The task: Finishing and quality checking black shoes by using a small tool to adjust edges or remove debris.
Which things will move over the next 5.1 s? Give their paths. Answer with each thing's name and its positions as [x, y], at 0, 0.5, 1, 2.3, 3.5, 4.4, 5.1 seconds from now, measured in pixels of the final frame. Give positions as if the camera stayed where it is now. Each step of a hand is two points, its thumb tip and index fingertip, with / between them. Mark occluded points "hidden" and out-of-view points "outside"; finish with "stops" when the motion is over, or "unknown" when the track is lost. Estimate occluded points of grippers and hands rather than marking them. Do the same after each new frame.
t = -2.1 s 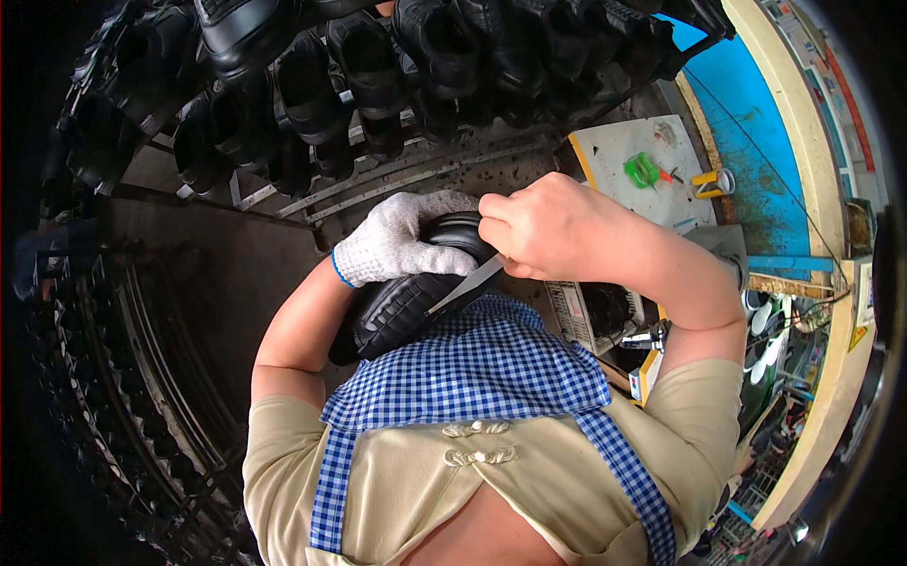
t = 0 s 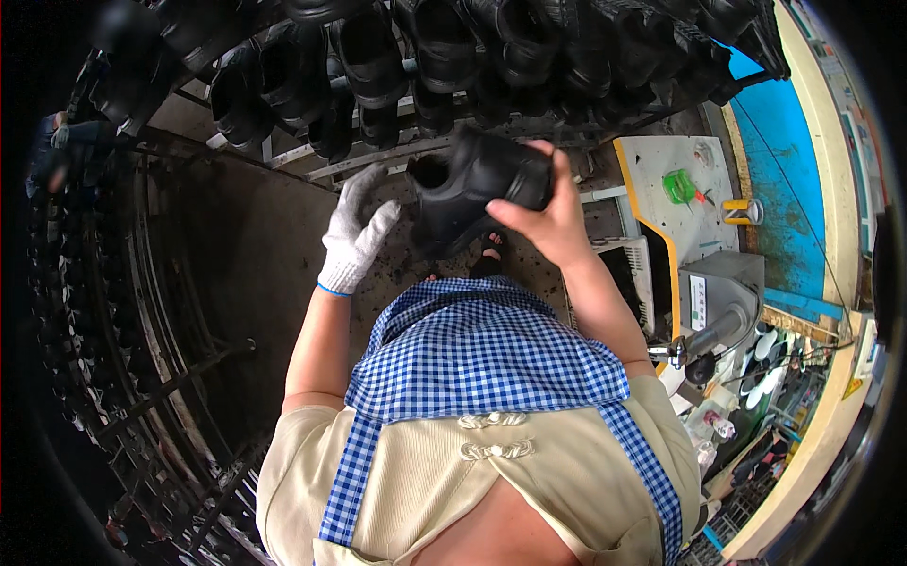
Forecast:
black leather shoe: [475, 187] [465, 208] [414, 214] [380, 173] [370, 401] hidden hidden
yellow-handled knife: hidden [510, 206] [467, 226] hidden hidden hidden hidden
metal rack of black shoes: [418, 85] [418, 85] [418, 85] [409, 67] [348, 317] [336, 417] [314, 442]
left hand: [394, 207]/[384, 180] [469, 214]/[479, 195] [451, 230]/[452, 219] [321, 133]/[329, 127] [301, 410]/[303, 394] [288, 500]/[284, 489] [343, 542]/[336, 534]
right hand: [491, 210]/[526, 146] [508, 228]/[505, 183] [482, 212]/[486, 205] [681, 98]/[671, 93] [586, 193]/[574, 198] [491, 290]/[482, 297] [400, 341]/[400, 349]

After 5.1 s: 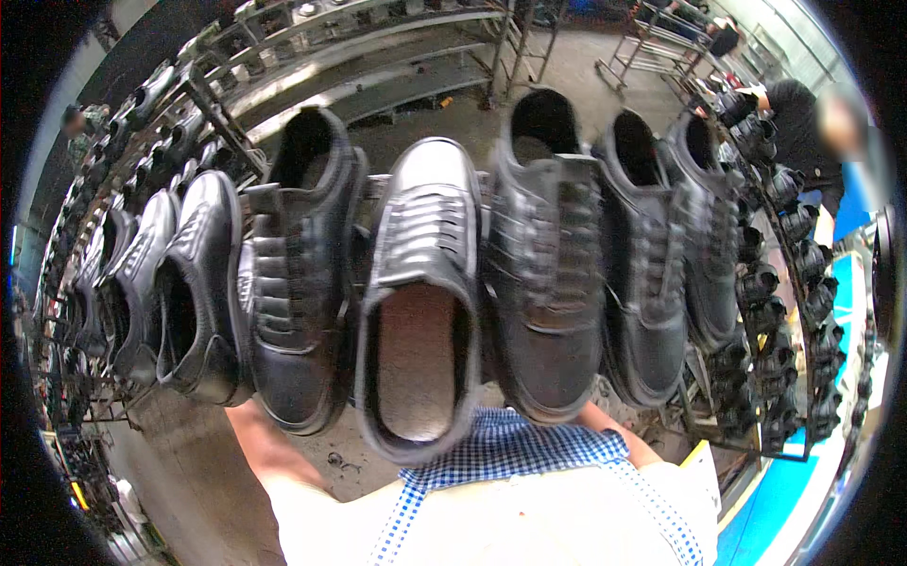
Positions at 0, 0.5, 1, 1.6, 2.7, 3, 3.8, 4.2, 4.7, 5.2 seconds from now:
black leather shoe: hidden hidden [275, 409] [477, 365] [552, 346] [533, 329] [512, 327] [521, 335] [551, 341] [567, 338]
yellow-handled knife: hidden hidden hidden hidden hidden [574, 323] [563, 318] [553, 292] hidden hidden
metal rack of black shoes: [453, 276] [383, 251] [335, 274] [403, 290] stops
left hand: [219, 312]/[229, 302] [215, 338]/[224, 329] [219, 404]/[234, 397] [441, 379]/[432, 368] [534, 340]/[543, 325] [535, 337]/[532, 328] [530, 338]/[525, 335] [542, 344]/[533, 332] [581, 353]/[568, 359] [546, 323]/[508, 297]
right hand: [561, 344]/[549, 347] [507, 268]/[496, 281] [486, 240]/[477, 249] [498, 382]/[464, 323] [564, 319]/[569, 312] [596, 341]/[586, 321] [580, 347]/[570, 322] [570, 322]/[562, 298] [583, 343]/[565, 316] [622, 352]/[575, 354]

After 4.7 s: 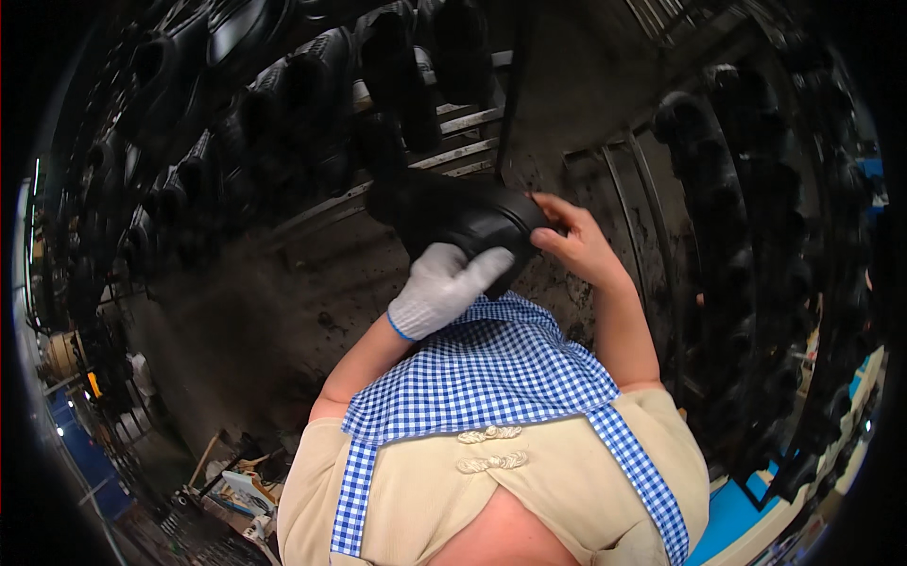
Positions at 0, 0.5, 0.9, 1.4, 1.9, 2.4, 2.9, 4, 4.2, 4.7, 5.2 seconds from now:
black leather shoe: [461, 224] [497, 227] [529, 239] [516, 206] [487, 126] [482, 121] [482, 121] hidden hidden hidden hidden
black leather shoe: [419, 127] [419, 127] [419, 127] [424, 128] [427, 129] [487, 201] [496, 227] [603, 266] [635, 319] [662, 384] [669, 386]
yellow-handled knife: hidden hidden hidden hidden hidden hidden [567, 179] [635, 315] [627, 396] [612, 466] [631, 469]
left hand: [504, 252]/[499, 258] [456, 198]/[421, 158] [527, 220]/[483, 172] [452, 141]/[426, 119] [437, 162]/[425, 156] [475, 212]/[497, 204] [527, 256]/[527, 229] [606, 285]/[607, 279] [631, 323]/[632, 324] [667, 380]/[662, 375] [675, 386]/[664, 377]
right hand: [522, 243]/[519, 204] [593, 277]/[543, 260] [537, 265]/[532, 244] [574, 250]/[538, 250] [507, 145]/[487, 155] [521, 240]/[536, 197] [534, 231]/[558, 192] [625, 297]/[635, 295] [649, 342]/[653, 348] [628, 458]/[625, 455] [616, 482]/[617, 478]

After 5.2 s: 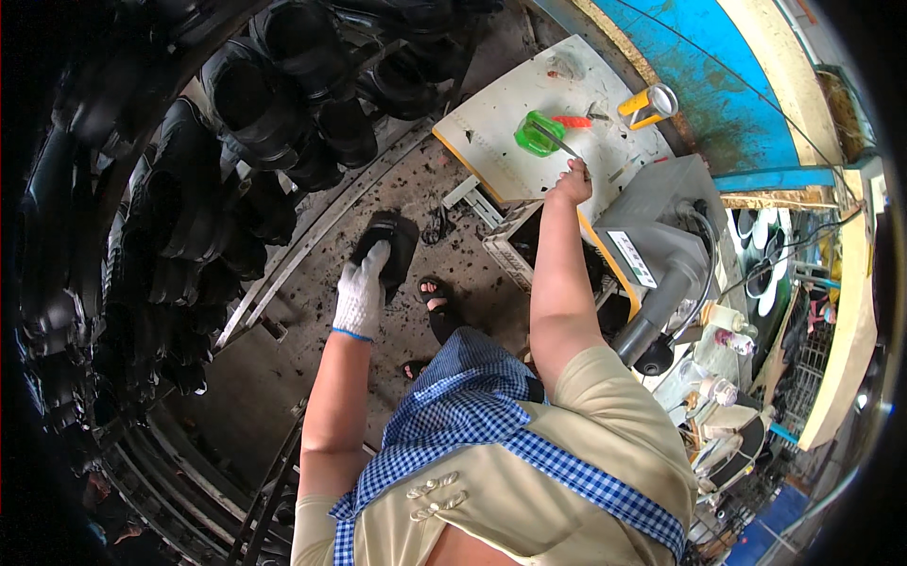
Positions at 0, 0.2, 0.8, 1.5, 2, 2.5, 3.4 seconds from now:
black leather shoe: [385, 252] [390, 227] [383, 213] [365, 268] [319, 402] [326, 464] [330, 473]
yellow-handled knife: [544, 188] [539, 187] [517, 185] [585, 172] [336, 387] [326, 459] [338, 459]
thin applicator stick: [558, 141] [543, 139] [430, 173] [556, 145] [544, 155] stops
left hand: [379, 249]/[384, 247] [381, 211]/[390, 213] [377, 193]/[382, 204] [353, 263]/[362, 252] [334, 409]/[331, 386] [339, 453]/[341, 440] [343, 468]/[357, 461]
right hand: [578, 159]/[573, 160] [570, 163]/[567, 166] [476, 170]/[478, 169] [578, 154]/[588, 157] [343, 377]/[323, 380] [333, 453]/[325, 452] [343, 459]/[335, 460]

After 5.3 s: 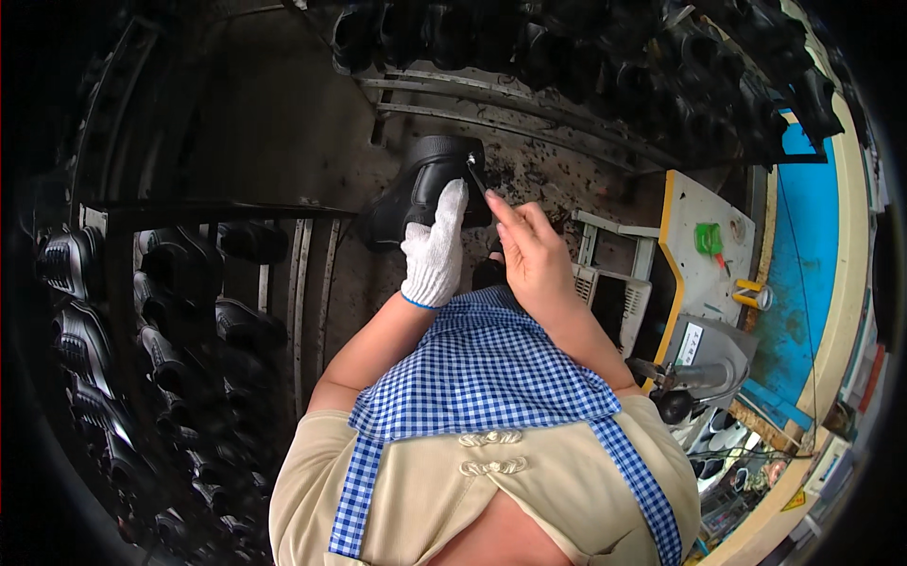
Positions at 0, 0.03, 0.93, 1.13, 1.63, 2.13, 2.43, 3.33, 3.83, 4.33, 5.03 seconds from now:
black leather shoe: [422, 191] [421, 190] [403, 190] [402, 189] [399, 193] [424, 200] [404, 203] [434, 206] [424, 207] [422, 217] [413, 216]
yellow-handled knife: [480, 185] [480, 183] [460, 177] [456, 175] [453, 173] [523, 199] [500, 186] [499, 205] [490, 203] [474, 193] [482, 216]
left hand: [455, 188]/[457, 177] [454, 189]/[455, 178] [441, 185]/[442, 172] [439, 183]/[443, 169] [438, 185]/[436, 168] [455, 208]/[457, 191] [462, 219]/[455, 202] [427, 215]/[447, 189] [419, 209]/[436, 188] [432, 220]/[447, 195] [415, 224]/[428, 197]

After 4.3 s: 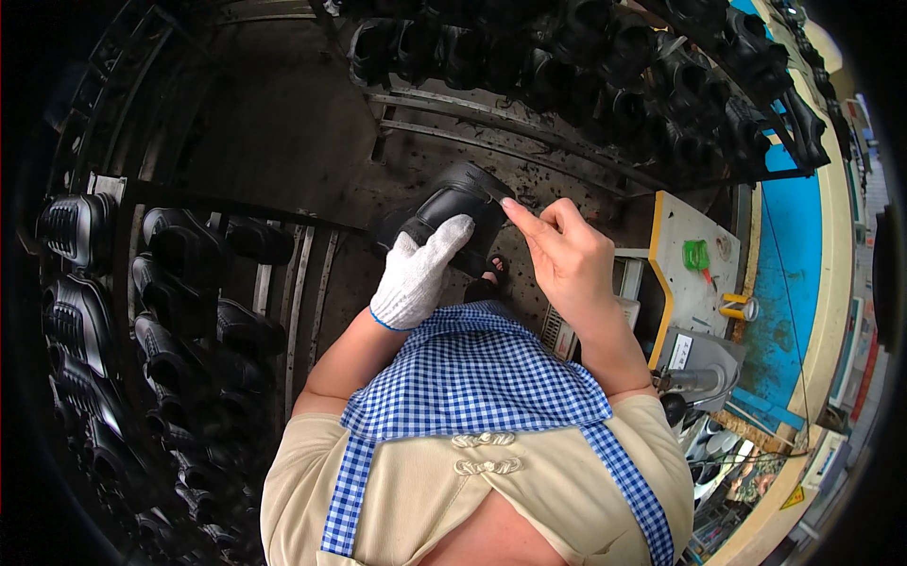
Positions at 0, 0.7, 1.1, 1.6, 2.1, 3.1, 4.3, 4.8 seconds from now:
black leather shoe: [446, 215] [439, 214] [441, 215] [461, 234] [425, 229] [413, 201] [410, 298] [425, 271]
yellow-handled knife: [496, 195] [502, 216] [505, 218] [500, 231] [495, 243] hidden [479, 276] [512, 221]
left hand: [458, 217]/[469, 198] [442, 219]/[452, 198] [444, 222]/[454, 198] [475, 243]/[486, 223] [468, 247]/[472, 229] [480, 315]/[473, 292] [469, 273]/[469, 209] [483, 247]/[487, 184]
right hand: [532, 231]/[511, 203] [539, 252]/[516, 223] [543, 255]/[520, 226] [525, 221]/[509, 192] [510, 235]/[499, 217] [511, 243]/[481, 221] [506, 249]/[510, 242] [518, 223]/[523, 212]

